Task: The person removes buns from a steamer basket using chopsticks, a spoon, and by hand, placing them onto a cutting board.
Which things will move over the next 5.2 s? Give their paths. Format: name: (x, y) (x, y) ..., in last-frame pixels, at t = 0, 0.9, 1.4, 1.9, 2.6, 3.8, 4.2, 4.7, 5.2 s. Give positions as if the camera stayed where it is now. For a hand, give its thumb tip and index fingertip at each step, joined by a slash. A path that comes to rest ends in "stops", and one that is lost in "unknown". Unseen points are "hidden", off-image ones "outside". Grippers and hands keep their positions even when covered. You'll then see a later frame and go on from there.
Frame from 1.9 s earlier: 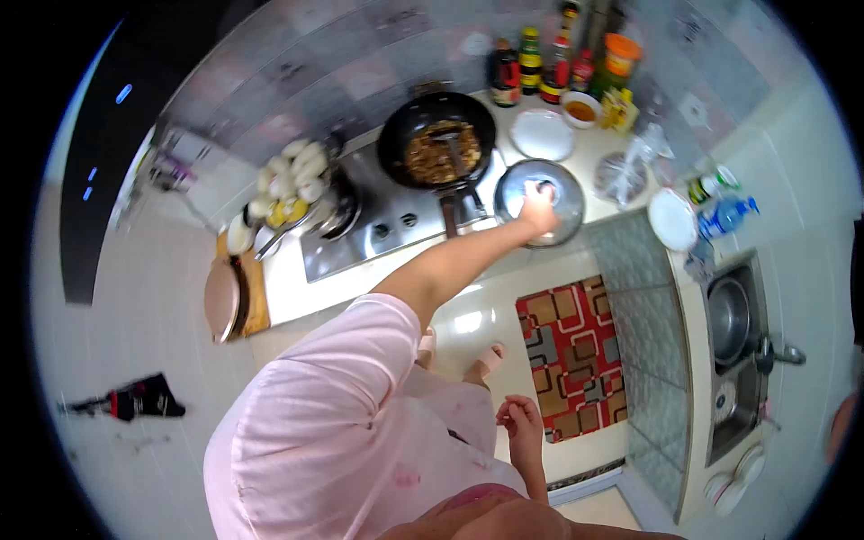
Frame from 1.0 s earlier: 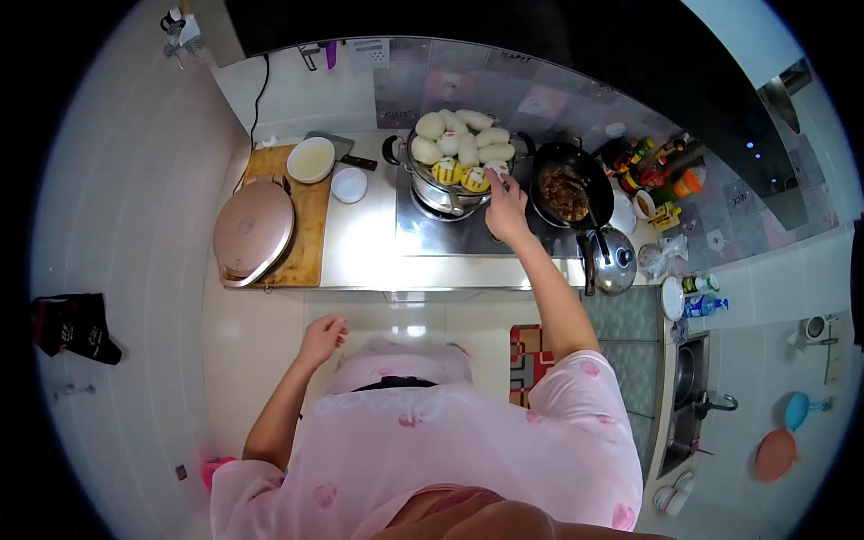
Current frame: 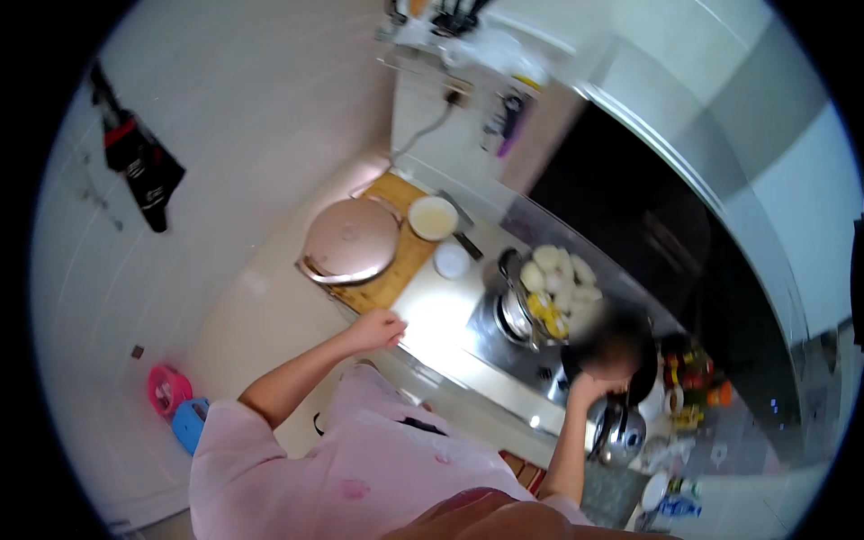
pair of black chopsticks: hidden outside (396, 158) (403, 317) (393, 327) (576, 355) (577, 355) (571, 360) (558, 352)
metal spoon: hidden hidden hidden hidden (363, 231) (515, 312) (517, 309) (523, 308) (524, 307)
left hand: (404, 327)/(397, 339) outside (404, 94)/(410, 104) (441, 22)/(431, 1) (385, 208)/(383, 216) (507, 315)/(509, 313) (516, 311)/(515, 314) (521, 307)/(521, 310) (522, 305)/(522, 309)
right hand: (604, 362)/(632, 358) (419, 277)/(443, 260) (401, 164)/(423, 149) (409, 306)/(404, 301) (394, 314)/(390, 320) (573, 342)/(571, 333) (574, 343)/(571, 336) (566, 347)/(566, 338) (549, 342)/(557, 330)

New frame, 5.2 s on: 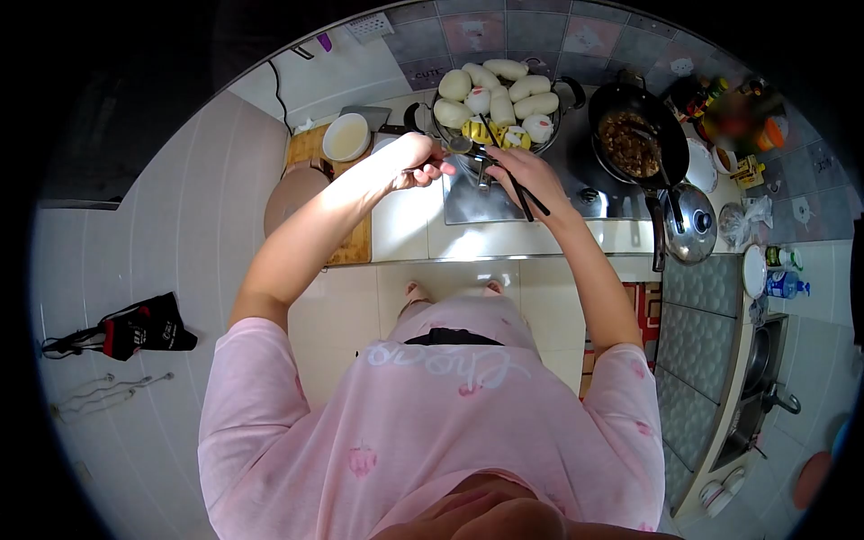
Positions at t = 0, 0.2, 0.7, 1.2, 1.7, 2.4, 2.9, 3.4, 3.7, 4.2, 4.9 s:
pair of black chopsticks: (513, 175) (508, 168) (528, 156) (530, 135) (444, 173) (343, 224) (340, 230) (473, 236) (548, 208) (574, 186) (544, 182)
metal spoon: (444, 154) (443, 154) (451, 153) (450, 153) (361, 231) (301, 323) (298, 313) (380, 203) (449, 166) (479, 152) (479, 146)
yellow striped bun: (478, 131) (478, 131) (480, 129) (488, 120) (405, 159) (363, 198) (358, 205) stops
left hand: (438, 154)/(447, 156) (436, 157)/(446, 158) (449, 157)/(457, 155) (443, 166)/(453, 158) (354, 242)/(368, 230) (296, 332)/(307, 321) (291, 326)/(304, 314) (366, 223)/(384, 208) (448, 169)/(454, 167) (475, 149)/(473, 155) (471, 146)/(477, 151)
right hand: (492, 173)/(493, 152) (487, 171)/(490, 150) (510, 137)/(505, 137) (560, 122)/(536, 126) (474, 151)/(444, 162) (337, 226)/(341, 223) (334, 231)/(335, 228) (478, 227)/(477, 207) (546, 194)/(545, 180) (566, 173)/(561, 158) (527, 181)/(533, 157)

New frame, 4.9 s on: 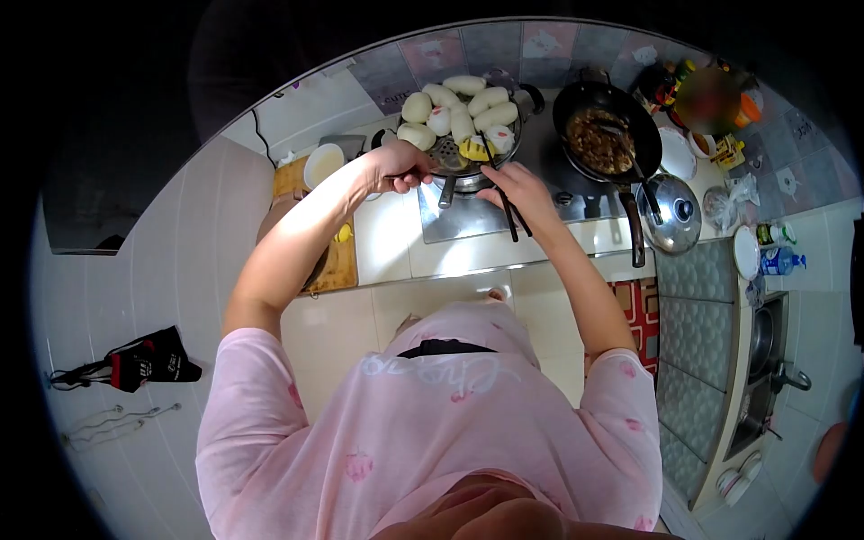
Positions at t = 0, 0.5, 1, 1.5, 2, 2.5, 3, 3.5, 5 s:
pair of black chopsticks: (501, 193) (503, 209) (482, 197) (346, 271) (336, 290) (398, 315) (546, 204) (563, 189) (548, 179)
metal spoon: (437, 166) (419, 177) (372, 199) (307, 327) (299, 332) (317, 258) (455, 164) (470, 159) (476, 155)
yellow striped bun: (475, 148) (475, 150) (415, 154) (327, 256) (329, 264) (339, 264) (350, 265) stops
left hand: (429, 167)/(436, 171) (408, 184)/(418, 179) (360, 215)/(375, 201) (302, 335)/(314, 324) (294, 344)/(305, 332) (304, 277)/(321, 264) (444, 169)/(453, 171) (462, 163)/(467, 165) (471, 155)/(470, 164)
right hand: (484, 194)/(487, 170) (487, 208)/(490, 188) (504, 181)/(473, 181) (343, 262)/(341, 262) (328, 289)/(331, 285) (378, 277)/(375, 270) (539, 188)/(537, 176) (552, 176)/(546, 165) (534, 169)/(532, 158)

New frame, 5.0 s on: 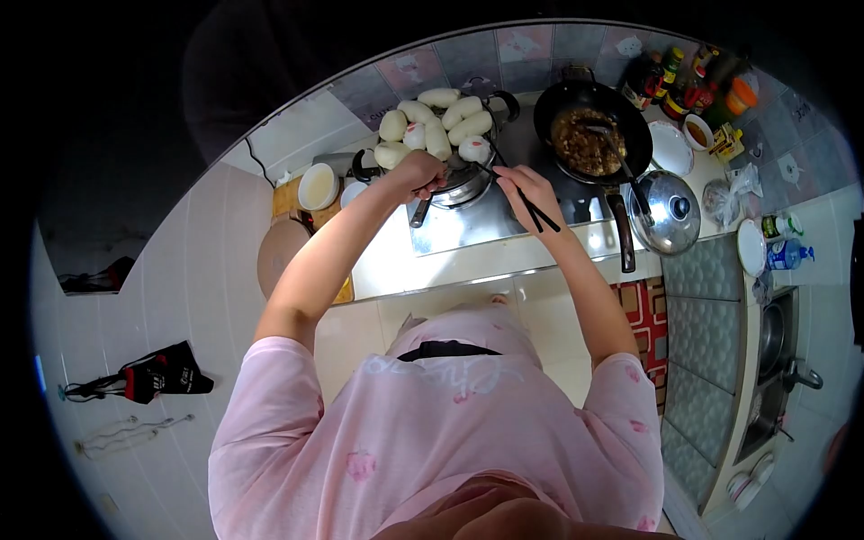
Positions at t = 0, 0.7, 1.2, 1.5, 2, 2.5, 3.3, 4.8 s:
pair of black chopsticks: (517, 190) (541, 182) (512, 197) (514, 193) (513, 191) (514, 189) (520, 184) (329, 320)
metal spoon: (447, 170) (447, 170) (451, 169) (452, 167) (461, 158) (464, 155) (434, 162) (316, 320)
round white bun with pink marks: (474, 148) (474, 148) (474, 148) (474, 148) (477, 142) (478, 140) (466, 121) (323, 300)
left hand: (442, 170)/(442, 180) (442, 168)/(437, 184) (446, 168)/(443, 183) (448, 169)/(444, 184) (454, 172)/(450, 182) (459, 166)/(460, 173) (426, 166)/(437, 154) (315, 332)/(320, 321)
right hand: (501, 182)/(500, 170) (535, 169)/(528, 161) (497, 184)/(497, 174) (500, 181)/(499, 175) (500, 178)/(498, 174) (500, 175)/(499, 173) (504, 170)/(506, 164) (320, 316)/(323, 312)

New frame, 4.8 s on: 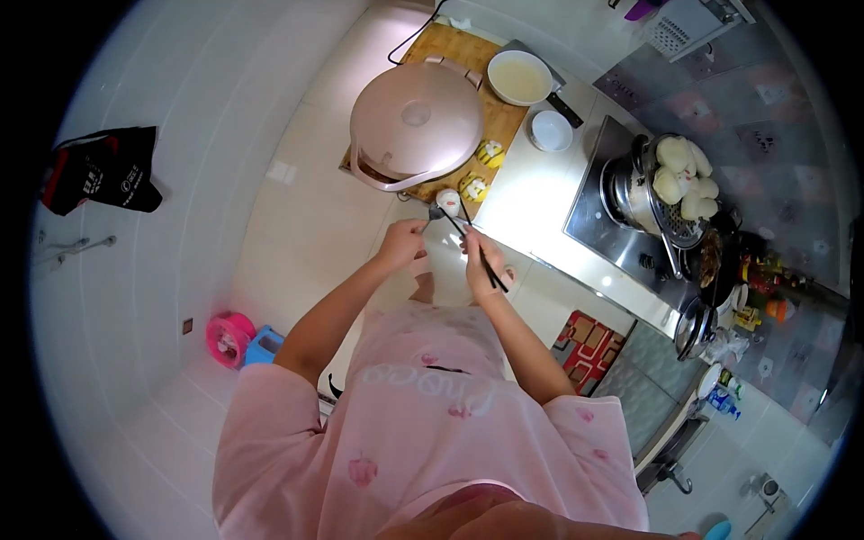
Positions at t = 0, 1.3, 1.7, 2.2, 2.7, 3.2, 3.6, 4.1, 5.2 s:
pair of black chopsticks: (477, 247) (472, 235) (474, 229) (473, 228) (486, 230) (504, 251) (565, 288) (709, 315) (715, 354)
metal spoon: (427, 221) (422, 214) (418, 211) (419, 209) (417, 208) (407, 203) (436, 229) (683, 227) (724, 346)
left hand: (420, 236)/(430, 224) (414, 228)/(421, 218) (411, 225)/(416, 215) (414, 224)/(417, 215) (412, 224)/(415, 213) (404, 229)/(404, 211) (423, 251)/(428, 234) (665, 237)/(671, 226) (723, 261)/(726, 256)
right hand: (470, 236)/(467, 229) (467, 224)/(462, 217) (464, 222)/(462, 218) (464, 221)/(462, 219) (481, 219)/(476, 217) (502, 240)/(494, 235) (570, 280)/(564, 264) (719, 311)/(714, 292) (725, 343)/(719, 333)

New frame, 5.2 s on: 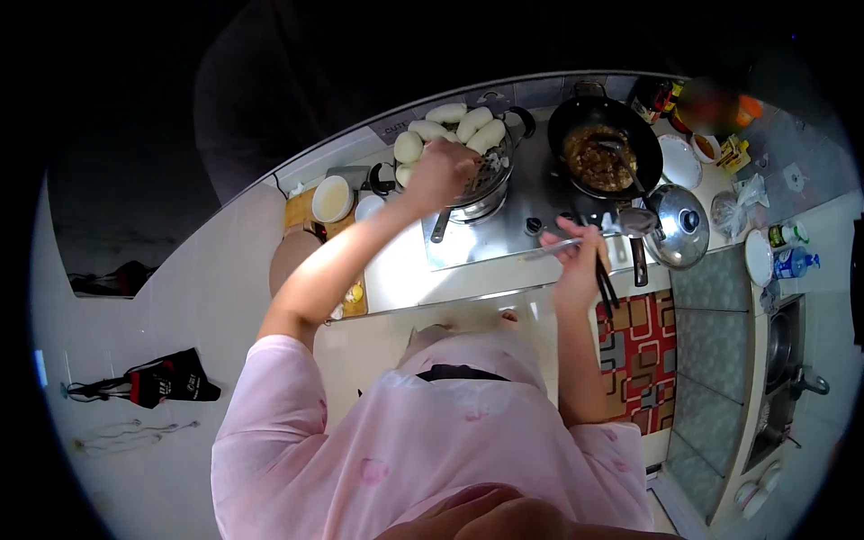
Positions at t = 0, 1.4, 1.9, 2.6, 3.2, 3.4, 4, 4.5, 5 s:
pair of black chopsticks: (594, 256) (598, 321) (572, 291) (464, 237) (539, 167) (532, 172) (519, 170) (531, 173) (587, 265)
metal spoon: (598, 235) (599, 320) (573, 255) (460, 223) (441, 131) (456, 135) (460, 131) (520, 148) (583, 257)
left hand: (471, 174)/(477, 163) (426, 123)/(443, 107) (462, 198)/(473, 202) (439, 280)/(449, 273) (418, 147)/(424, 140) (433, 151)/(445, 137) (437, 148)/(447, 137) (484, 168)/(492, 157) (451, 130)/(478, 117)
right hand: (593, 230)/(571, 230) (609, 315)/(590, 315) (566, 248)/(546, 243) (450, 225)/(436, 232) (527, 152)/(519, 151) (524, 155)/(520, 152) (516, 161)/(511, 152) (530, 151)/(512, 152) (597, 243)/(570, 240)

